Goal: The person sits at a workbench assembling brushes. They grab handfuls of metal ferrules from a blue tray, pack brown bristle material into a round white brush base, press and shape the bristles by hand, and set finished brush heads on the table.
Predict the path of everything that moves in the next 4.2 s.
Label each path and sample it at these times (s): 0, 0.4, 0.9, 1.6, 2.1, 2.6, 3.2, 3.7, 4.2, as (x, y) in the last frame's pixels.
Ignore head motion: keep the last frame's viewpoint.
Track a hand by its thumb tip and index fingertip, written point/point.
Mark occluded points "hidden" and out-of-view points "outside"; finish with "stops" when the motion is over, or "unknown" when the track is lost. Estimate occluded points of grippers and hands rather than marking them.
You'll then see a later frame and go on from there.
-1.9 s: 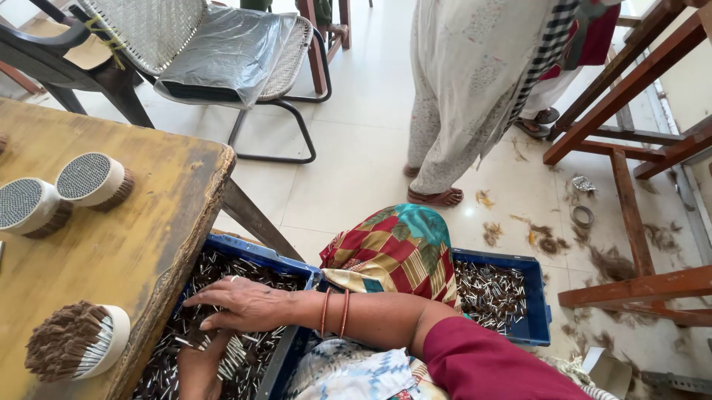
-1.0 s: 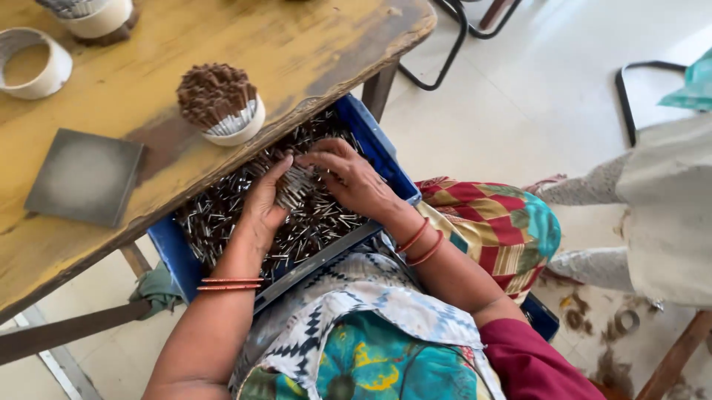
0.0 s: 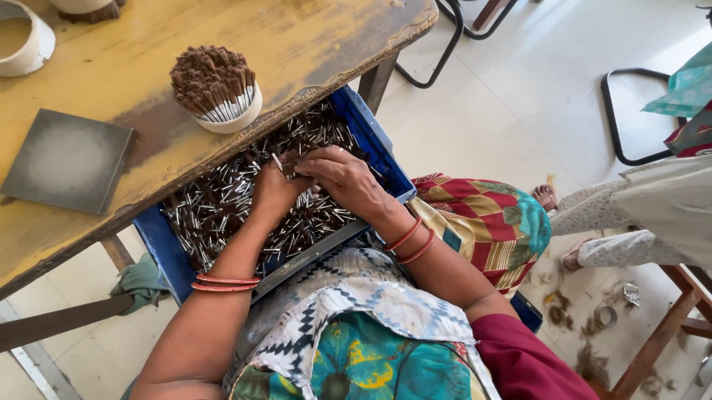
bunch of brown brush tips with metal ferrules: (291, 166) (289, 183) (289, 166) (290, 168) (281, 174) (280, 191) (280, 205) (290, 201) (285, 198)
left hand: (315, 177)/(308, 162) (290, 158)/(298, 156) (313, 179)/(304, 166) (313, 179)/(303, 166) (288, 153)/(292, 148) (296, 177)/(297, 162) (295, 187)/(295, 183) (306, 183)/(305, 171) (301, 184)/(301, 181)
right hand: (313, 174)/(300, 163) (296, 200)/(287, 162) (311, 174)/(304, 159) (308, 171)/(304, 153) (304, 174)/(300, 162) (319, 208)/(315, 145) (434, 145)/(402, 81) (330, 174)/(312, 134) (506, 117)/(487, 67)

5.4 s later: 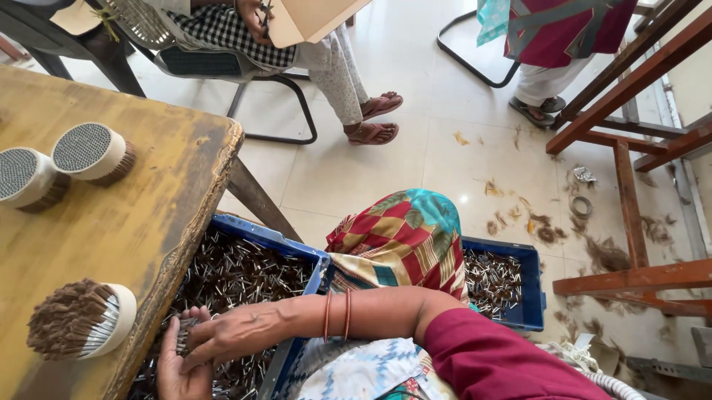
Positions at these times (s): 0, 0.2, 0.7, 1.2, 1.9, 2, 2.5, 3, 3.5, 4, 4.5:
bunch of brown brush tips with metal ferrules: (187, 334) (187, 332) (210, 339) (217, 328) (217, 337) (216, 337) (202, 325) (191, 307) (196, 307) (208, 306) (199, 317)
left hand: (173, 320)/(184, 314) (171, 311)/(181, 309) (212, 321)/(210, 306) (224, 315)/(216, 305) (226, 320)/(220, 308) (217, 317)/(219, 309) (201, 306)/(202, 298) (227, 297)/(217, 290) (221, 293)/(215, 285) (232, 299)/(220, 291) (204, 293)/(206, 282)
right hand: (226, 373)/(184, 368) (228, 352)/(201, 356) (223, 358)/(170, 332) (239, 333)/(193, 324) (213, 332)/(197, 328) (224, 333)/(196, 335) (212, 327)/(195, 314) (219, 304)/(204, 303) (208, 310)/(190, 300) (215, 314)/(198, 309) (204, 316)/(191, 304)

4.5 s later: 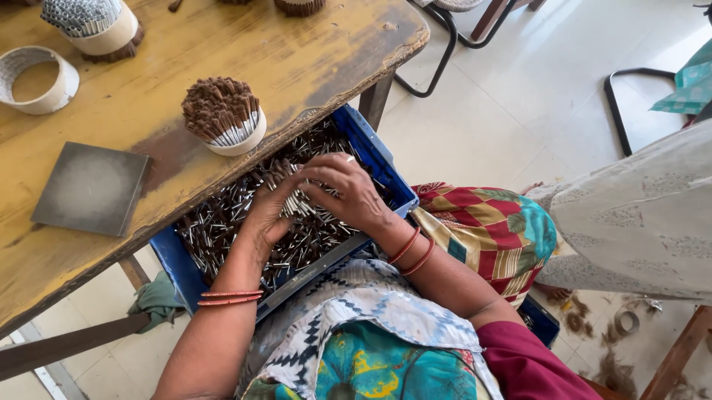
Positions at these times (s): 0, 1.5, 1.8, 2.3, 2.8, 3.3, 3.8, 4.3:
left hand: (298, 174)/(299, 166) (289, 168)/(298, 170) (290, 169)/(298, 171) (311, 190)/(303, 178) (307, 185)/(306, 173) (313, 193)/(306, 175) (297, 174)/(295, 166) (315, 186)/(311, 174)
right hand: (304, 192)/(302, 175) (309, 214)/(287, 205) (312, 201)/(302, 187) (308, 194)/(301, 177) (297, 216)/(291, 177) (309, 193)/(298, 174) (308, 198)/(301, 179) (302, 204)/(291, 183)

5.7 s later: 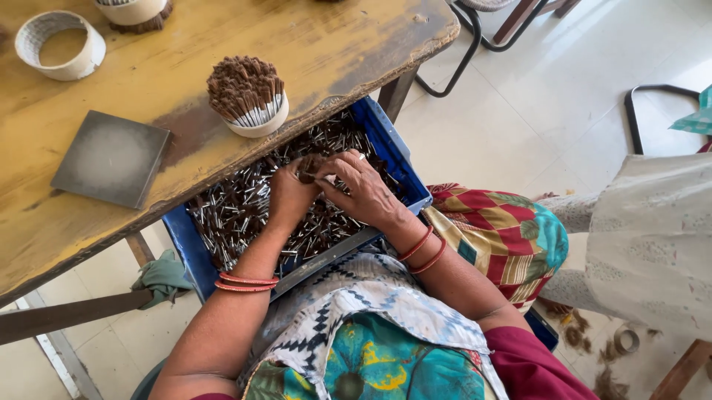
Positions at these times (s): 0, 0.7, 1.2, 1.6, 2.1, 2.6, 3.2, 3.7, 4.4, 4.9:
bunch of brown brush tips with metal ferrules: (309, 169) (305, 185) (314, 177) (325, 177) (326, 179) (323, 181) (308, 177) (304, 166) (304, 166) (308, 177)
left hand: (324, 177)/(322, 166) (329, 194)/(333, 173) (329, 190)/(322, 167) (332, 189)/(325, 155) (336, 188)/(315, 138) (333, 184)/(304, 132) (326, 181)/(326, 166) (326, 172)/(319, 157) (325, 173)/(319, 160) (333, 185)/(329, 163)
right hand: (320, 190)/(320, 175) (310, 216)/(297, 162) (312, 203)/(309, 149) (331, 167)/(327, 163) (322, 179)/(322, 163) (328, 176)/(322, 168) (323, 190)/(317, 173) (323, 179)/(321, 143) (329, 177)/(326, 163) (309, 208)/(297, 157)

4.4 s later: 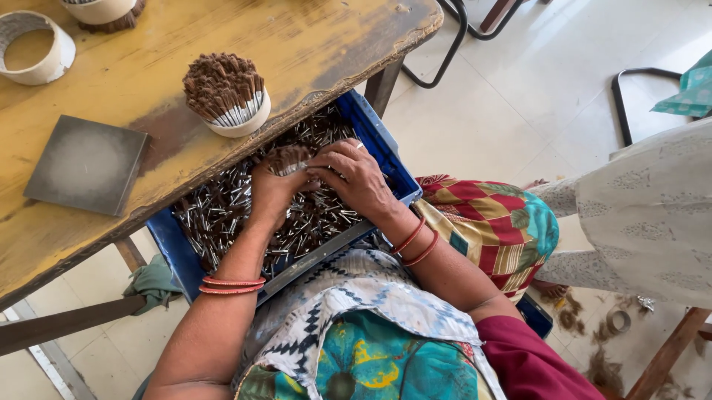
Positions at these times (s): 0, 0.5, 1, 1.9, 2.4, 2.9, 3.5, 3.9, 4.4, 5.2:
bunch of brown brush tips with metal ferrules: (290, 163) (295, 175) (299, 171) (287, 170) (288, 168) (298, 166) (288, 166) (301, 190) (294, 183) (305, 183)
left hand: (312, 170)/(306, 156) (321, 182)/(317, 159) (311, 179)/(306, 158) (304, 166)/(302, 158) (303, 172)/(304, 163) (309, 173)/(308, 159) (306, 165)/(305, 151) (323, 194)/(327, 175) (294, 155)/(308, 154) (321, 181)/(319, 158)
right hand: (316, 174)/(312, 159) (296, 206)/(282, 155) (309, 190)/(294, 174) (312, 183)/(308, 171) (300, 197)/(293, 183) (307, 190)/(297, 173) (310, 183)/(315, 162) (300, 213)/(286, 164) (300, 208)/(286, 199) (300, 207)/(290, 137)

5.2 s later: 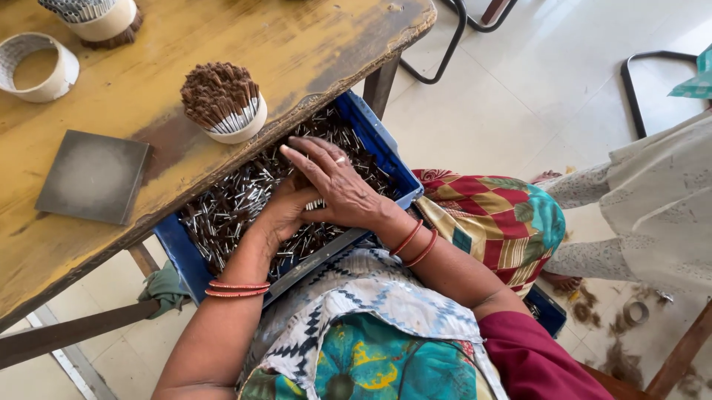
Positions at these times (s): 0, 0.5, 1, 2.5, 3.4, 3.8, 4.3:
left hand: (322, 186)/(319, 163) (327, 191)/(331, 171) (327, 189)/(304, 139) (324, 177)/(327, 166) (326, 188)/(314, 153) (310, 176)/(310, 164) (327, 198)/(325, 171)
right hand: (301, 213)/(287, 145) (307, 213)/(282, 160) (308, 184)/(302, 161) (329, 155)/(324, 159) (323, 162)/(322, 156) (306, 206)/(303, 164) (307, 218)/(280, 173)

